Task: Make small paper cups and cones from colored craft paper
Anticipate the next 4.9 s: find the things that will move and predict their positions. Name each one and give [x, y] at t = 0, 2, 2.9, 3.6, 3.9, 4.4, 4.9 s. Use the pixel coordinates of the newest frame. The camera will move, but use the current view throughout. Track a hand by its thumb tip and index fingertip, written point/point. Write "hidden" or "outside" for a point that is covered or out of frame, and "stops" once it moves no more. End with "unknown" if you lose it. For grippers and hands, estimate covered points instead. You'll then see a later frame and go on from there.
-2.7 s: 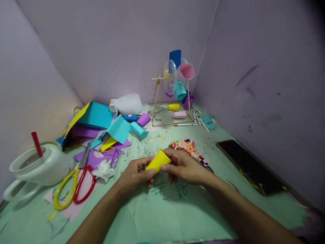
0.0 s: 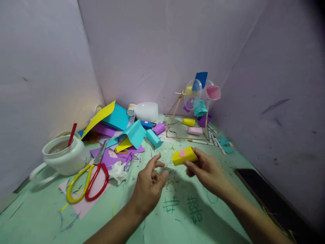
yellow paper cup with pink heart: [184, 156] [167, 134] [167, 134] [166, 134] [164, 129] [169, 172] [172, 175]
purple paper cup: [159, 128] [161, 168] [180, 132] [178, 138] stops
left hand: [168, 172]/[160, 155] [163, 172]/[156, 155] [148, 159]/[145, 149] [147, 159]/[144, 149] [151, 159]/[142, 145] [168, 182]/[170, 161] [159, 168]/[163, 154]
right hand: [182, 158]/[181, 155] [168, 167]/[173, 172] [184, 134]/[183, 136] [169, 133]/[167, 131] [167, 131]/[168, 132] [168, 187]/[171, 185] [168, 187]/[170, 191]

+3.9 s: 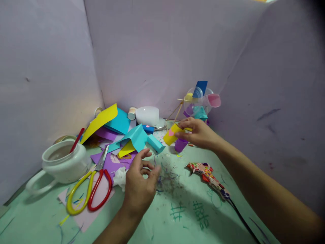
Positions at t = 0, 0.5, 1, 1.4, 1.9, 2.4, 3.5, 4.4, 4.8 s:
yellow paper cup with pink heart: [172, 134] [180, 178] [183, 181] [169, 200] [176, 174] [171, 171] [169, 126] [160, 131] [160, 131]
teal paper cup: [155, 144] [155, 144] [155, 144] [155, 144] [155, 144] [155, 144] [155, 144] [152, 136] [186, 168]
left hand: [160, 165]/[149, 150] [178, 189]/[178, 167] [170, 175]/[170, 159] [152, 162]/[169, 162] [168, 173]/[169, 160] [179, 181]/[176, 173] [162, 168]/[157, 160] [155, 162]/[149, 155] [168, 167]/[164, 165]
right hand: [173, 136]/[173, 137] [180, 194]/[182, 191] [179, 194]/[181, 197] [169, 214]/[165, 224] [171, 184]/[173, 190] [181, 177]/[171, 167] [168, 129]/[170, 125] [152, 140]/[154, 137] [181, 185]/[174, 169]

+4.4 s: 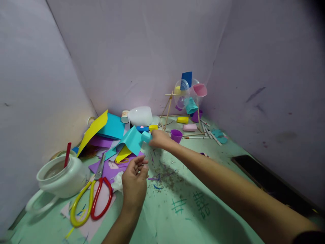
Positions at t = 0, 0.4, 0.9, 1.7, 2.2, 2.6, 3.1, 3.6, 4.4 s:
purple paper cup: [176, 136] [176, 136] [176, 136] [176, 136] [176, 136] [174, 138] [195, 194] [197, 191] [203, 194]
teal paper cup: [146, 138] [178, 164] [184, 196] [174, 180] [160, 170] [152, 163] [172, 194] [170, 193] [168, 193]
left hand: [149, 163]/[143, 157] [160, 166]/[158, 165] [164, 174]/[167, 172] [180, 187]/[174, 178] [169, 177]/[160, 169] [162, 169]/[152, 163] [184, 208]/[174, 187] [184, 205]/[175, 197] [181, 209]/[174, 209]
right hand: [147, 142]/[148, 138] [173, 183]/[168, 167] [191, 225]/[185, 175] [174, 188]/[172, 174] [175, 150]/[176, 138] [170, 140]/[172, 131] [189, 209]/[188, 176] [195, 209]/[190, 175] [202, 210]/[192, 181]

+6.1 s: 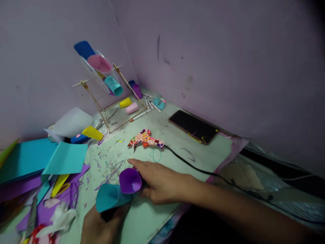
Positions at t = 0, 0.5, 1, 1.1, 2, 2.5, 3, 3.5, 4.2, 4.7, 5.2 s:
teal paper cup: [112, 197] [113, 197] [113, 196] [112, 197] [110, 197] [111, 197] [110, 197] [110, 197] [95, 189] [81, 197] [48, 213]
white marker with orange tip: [138, 116] [135, 118] [132, 110] [123, 109] [136, 156] [134, 157] [134, 159] [135, 154] [144, 110] [138, 109] [138, 110]
left hand: [123, 199]/[122, 200] [124, 199]/[124, 200] [125, 199]/[123, 202] [125, 200]/[124, 199] [124, 200]/[123, 200] [124, 199]/[122, 200] [125, 199]/[121, 203] [125, 199]/[122, 198] [88, 203]/[97, 188] [78, 209]/[91, 188] [35, 243]/[57, 213]
right hand: [143, 194]/[127, 161] [141, 116]/[138, 118] [135, 108]/[130, 115] [132, 115]/[126, 117] [121, 170]/[120, 174] [120, 170]/[121, 178] [120, 170]/[121, 176] [121, 164]/[123, 169] [136, 105]/[139, 105] [132, 103]/[135, 103] [141, 206]/[119, 172]

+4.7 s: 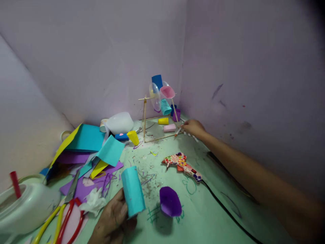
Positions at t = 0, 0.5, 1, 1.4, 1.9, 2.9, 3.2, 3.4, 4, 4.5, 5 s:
purple paper cup: [170, 202] [170, 202] [131, 143] [142, 153] stops
teal paper cup: [133, 191] [116, 192] [91, 190] [129, 196] [149, 188] [149, 189] [147, 191] [147, 189] [149, 188] [148, 178] [141, 192]
scissors with red and yellow handles: [63, 212] [63, 212] [63, 212] [63, 212] [63, 212] [71, 208] [66, 209] [60, 209] outside [121, 189] [122, 192]
left hand: [136, 201]/[136, 187] [111, 212]/[117, 195] [85, 212]/[93, 195] [130, 210]/[135, 190] [139, 184]/[137, 175] [72, 217]/[71, 207] [73, 210]/[69, 209] [67, 210]/[58, 210] [62, 229]/outside [140, 182]/[128, 171] [140, 189]/[128, 175]
right hand: [179, 125]/[179, 125] [177, 234]/[162, 184] [128, 152]/[126, 137] [129, 208]/[124, 188] [138, 208]/[138, 189] [142, 194]/[142, 190] [142, 201]/[139, 189] [142, 199]/[139, 182] [146, 185]/[143, 183] [144, 186]/[146, 163] [143, 190]/[133, 183]

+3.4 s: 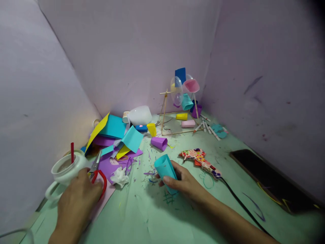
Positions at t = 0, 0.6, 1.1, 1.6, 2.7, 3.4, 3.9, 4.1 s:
teal paper cup: [166, 172] [167, 172] [166, 164] [160, 174] [165, 176] [162, 174] stops
scissors with red and yellow handles: [95, 176] [80, 196] [143, 169] [143, 172] [140, 176] stops
left hand: [101, 178]/[96, 176] [102, 188]/[96, 204] [160, 165]/[149, 156] [160, 172]/[148, 159] [157, 172]/[148, 160] [162, 178]/[149, 158] [160, 174]/[148, 160] [161, 173]/[149, 159]
right hand: [162, 179]/[158, 167] [166, 168]/[161, 168] [164, 169]/[164, 152] [163, 171]/[153, 166] [164, 173]/[156, 168] [161, 185]/[156, 167] [161, 180]/[154, 173] [162, 179]/[156, 174]

